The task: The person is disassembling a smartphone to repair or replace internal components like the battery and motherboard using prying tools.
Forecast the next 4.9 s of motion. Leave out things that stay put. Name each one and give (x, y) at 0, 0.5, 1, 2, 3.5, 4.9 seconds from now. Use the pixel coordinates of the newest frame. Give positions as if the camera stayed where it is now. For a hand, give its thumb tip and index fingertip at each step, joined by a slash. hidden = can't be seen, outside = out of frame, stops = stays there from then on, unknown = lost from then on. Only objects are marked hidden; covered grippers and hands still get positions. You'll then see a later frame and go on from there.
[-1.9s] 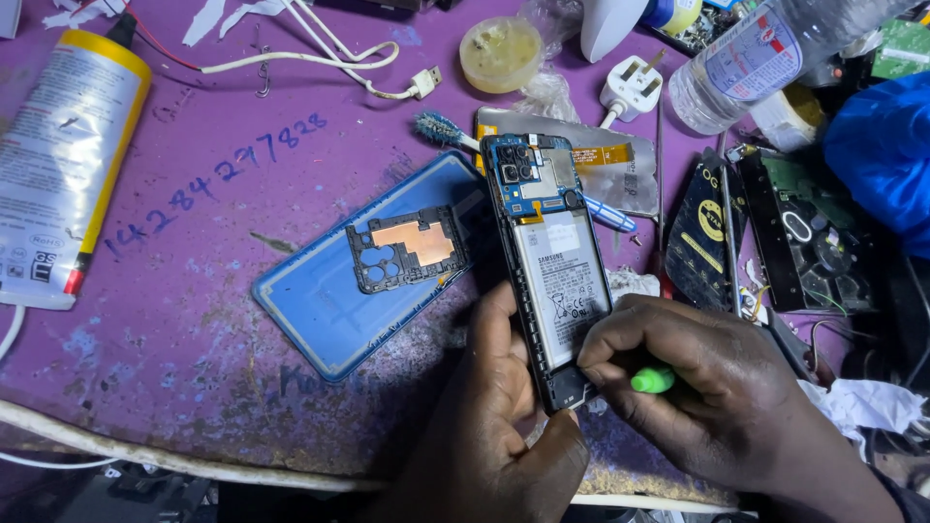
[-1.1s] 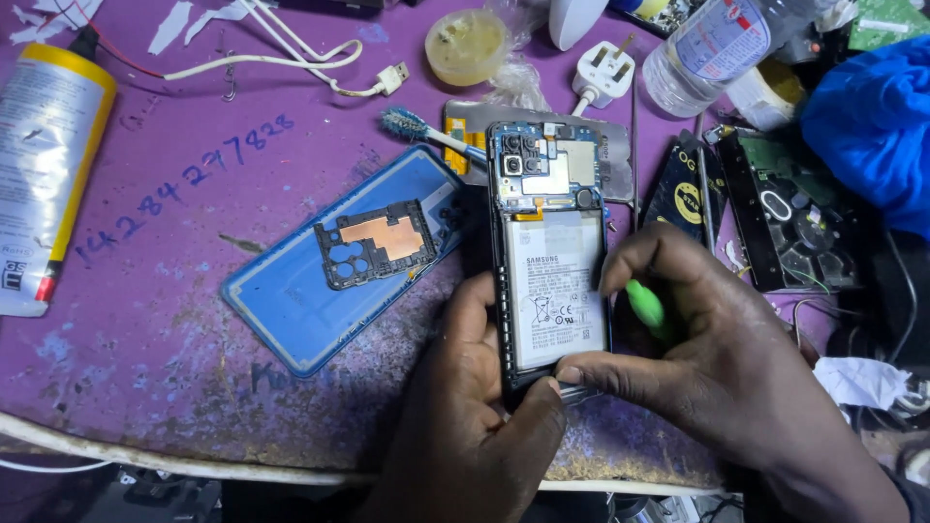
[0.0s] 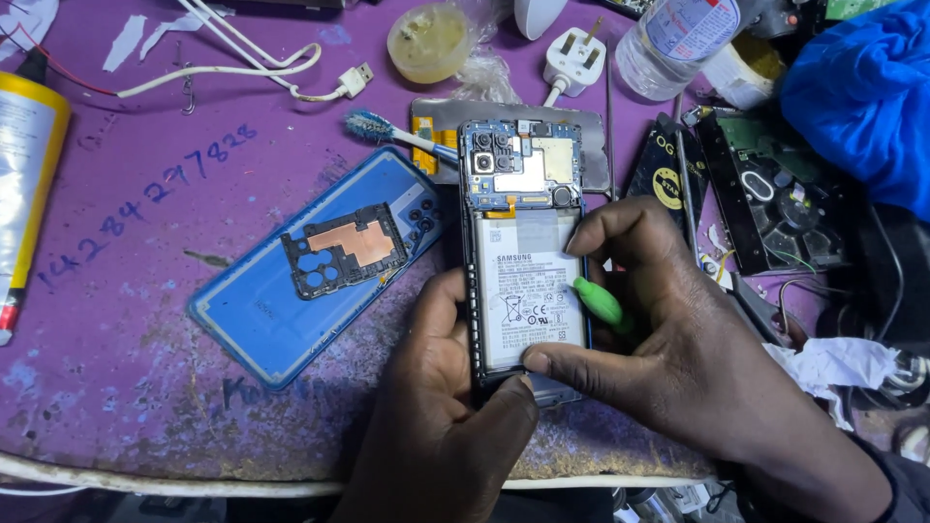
green screwdriver: (599, 301) (594, 302) (596, 306) (602, 306) (729, 444) (696, 441)
left hand: (530, 383)/(530, 262) (526, 387)/(530, 261) (532, 381)/(528, 262) (530, 383)/(534, 264) (545, 404)/(489, 277) (540, 401)/(511, 291)
right hand: (539, 361)/(576, 257) (537, 365)/(573, 256) (538, 367)/(578, 258) (538, 365)/(571, 260) (717, 459)/(767, 439) (698, 454)/(728, 421)

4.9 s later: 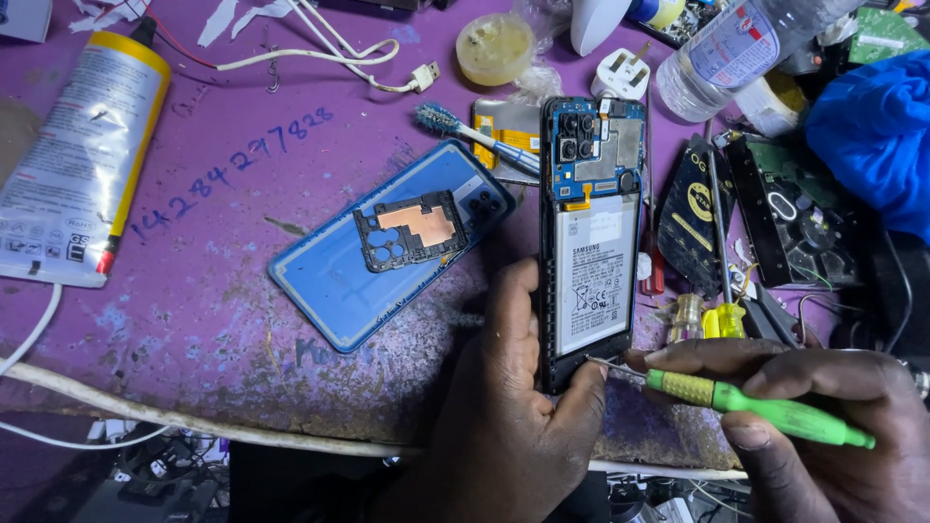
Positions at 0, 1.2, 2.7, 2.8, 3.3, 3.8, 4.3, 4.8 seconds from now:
opened smartphone with exposed battery: (593, 241) (575, 238) (560, 231) (553, 231) (540, 187) outside outside outside
green screwdriver: (741, 401) (690, 399) (682, 362) (677, 356) (680, 342) (584, 125) (496, 176) (506, 189)
left hand: (591, 367)/(571, 265) (574, 362)/(549, 246) (561, 360)/(530, 235) (560, 362)/(524, 236) (531, 348)/(504, 220) outside outside outside
right hand: (744, 411)/(771, 385) (686, 433)/(718, 385) (685, 386)/(708, 364) (686, 384)/(710, 368) (685, 370)/(722, 345) (563, 143)/(575, 109) (493, 199)/(500, 138) (508, 202)/(524, 155)

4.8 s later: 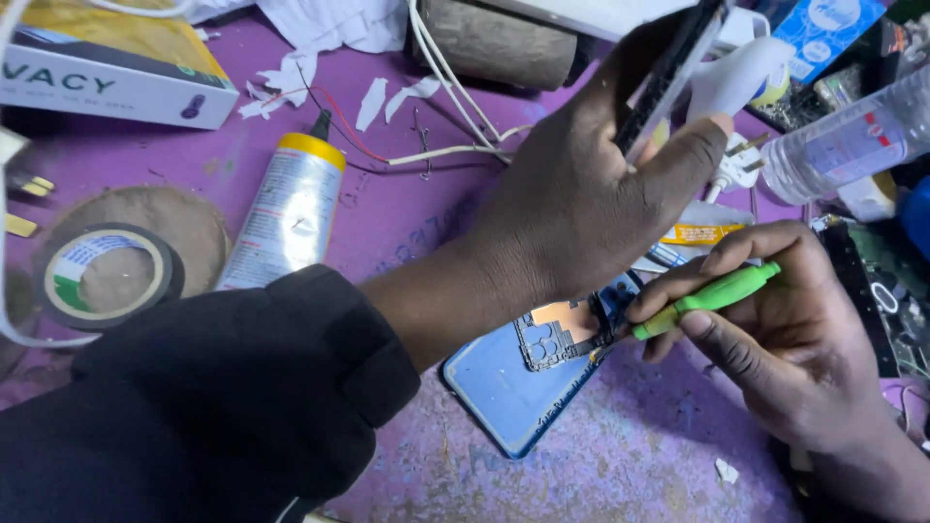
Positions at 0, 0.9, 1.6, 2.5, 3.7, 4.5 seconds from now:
opened smartphone with exposed battery: (680, 65) (707, 74) (734, 85) (740, 162) (742, 131) (733, 89)
green screwdriver: (690, 305) (692, 325) (859, 284) (655, 355) (620, 388) (581, 394)
left hand: (710, 132)/(712, 33) (715, 164)/(704, 76) (676, 220)/(674, 126) (595, 239)/(649, 152) (596, 221)/(627, 162) (701, 178)/(657, 134)
right hand: (694, 320)/(711, 274) (686, 339)/(712, 292) (850, 298)/(853, 247) (648, 376)/(651, 328) (579, 410)/(557, 395) (596, 400)/(547, 366)

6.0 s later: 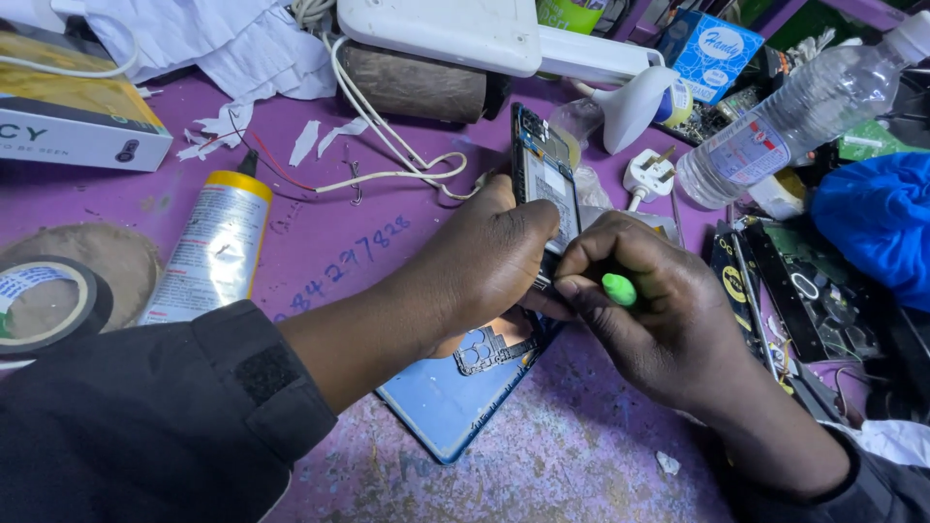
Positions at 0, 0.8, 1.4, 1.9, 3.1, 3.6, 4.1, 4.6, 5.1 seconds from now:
opened smartphone with exposed battery: (549, 192) (547, 188) (546, 187) (555, 185) (569, 200) (575, 200) stops
green screwdriver: (618, 288) (624, 289) (623, 290) (619, 282) (747, 255) (700, 232) (688, 230) (684, 231) (681, 234)
left hand: (550, 219)/(557, 216) (546, 216)/(559, 205) (545, 215)/(557, 204) (584, 271)/(569, 200) (578, 279)/(582, 185) (591, 288)/(596, 181) (600, 293)/(608, 173) (599, 293)/(604, 185) (603, 294)/(602, 196)
right hand: (567, 278)/(567, 284) (562, 282)/(562, 282) (561, 282)/(564, 283) (550, 292)/(573, 289) (824, 172)/(700, 217) (678, 237)/(718, 194) (662, 238)/(703, 201) (656, 240)/(692, 203) (652, 248)/(692, 205)

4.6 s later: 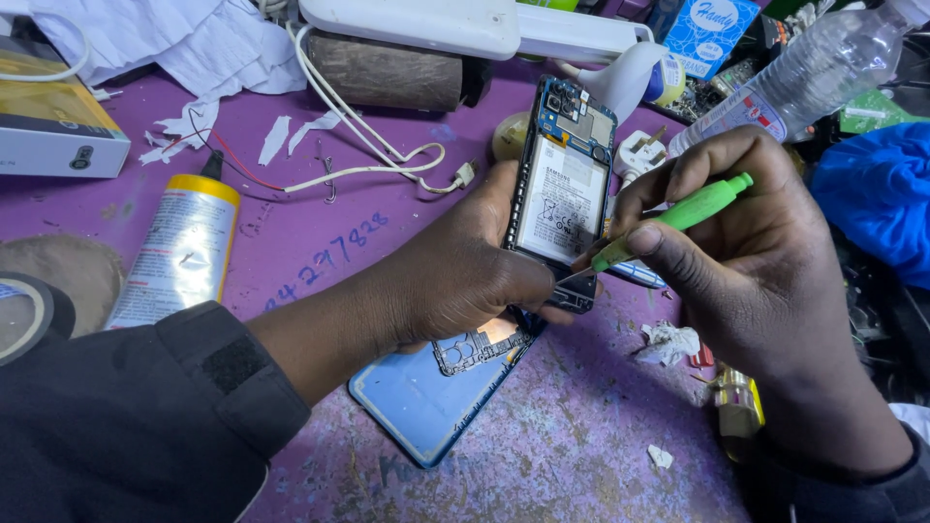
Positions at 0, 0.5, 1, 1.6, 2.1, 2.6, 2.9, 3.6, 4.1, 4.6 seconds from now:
opened smartphone with exposed battery: (561, 192) (560, 191) (545, 168) (508, 96) (506, 72) (506, 72) (497, 70) (495, 73) (506, 78) (501, 78)
green screwdriver: (668, 222) (666, 225) (648, 269) (629, 243) (596, 238) (592, 240) (587, 240) (587, 244) (588, 259) (619, 251)
left hand: (580, 290)/(588, 173) (584, 291)/(585, 185) (573, 258)/(557, 161) (525, 214)/(533, 137) (514, 183)/(535, 118) (504, 176)/(541, 132) (501, 172)/(531, 129) (501, 177)/(540, 123) (506, 182)/(552, 149) (492, 169)/(522, 151)
right hand: (639, 232)/(677, 192) (634, 241)/(677, 193) (600, 294)/(685, 258) (612, 253)/(644, 248) (622, 244)/(624, 255) (626, 241)/(633, 285) (614, 247)/(624, 287) (611, 252)/(623, 281) (599, 266)/(606, 285) (616, 271)/(643, 242)

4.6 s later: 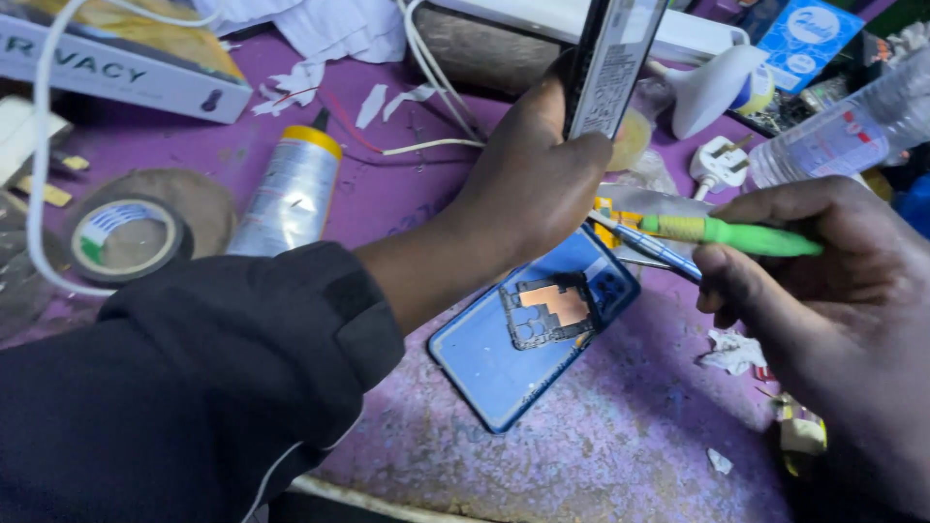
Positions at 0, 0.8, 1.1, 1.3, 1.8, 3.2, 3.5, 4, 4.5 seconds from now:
opened smartphone with exposed battery: (613, 51) (605, 41) (608, 43) (608, 50) (604, 55) (630, 66) (640, 72) (631, 84) (618, 46)
green screwdriver: (706, 231) (561, 341) (554, 356) (547, 378) (545, 359) (665, 315) (742, 213) (718, 217) (726, 219)
black motherboard cover with copper foil: (549, 309) (549, 309) (549, 309) (536, 292) (515, 299) (588, 285) (629, 261) (610, 264) (584, 262)
left hand: (591, 139)/(619, 126) (603, 135)/(611, 123) (588, 152)/(608, 135) (583, 152)/(610, 130) (585, 147)/(608, 131) (617, 185)/(635, 142) (630, 222)/(644, 155) (637, 266)/(644, 172) (613, 177)/(643, 155)
right hand: (702, 250)/(732, 225) (539, 348)/(507, 332) (535, 348)/(513, 340) (532, 356)/(512, 338) (565, 360)/(516, 343) (623, 310)/(616, 310) (677, 220)/(667, 226) (653, 215)/(641, 232) (681, 218)/(676, 226)

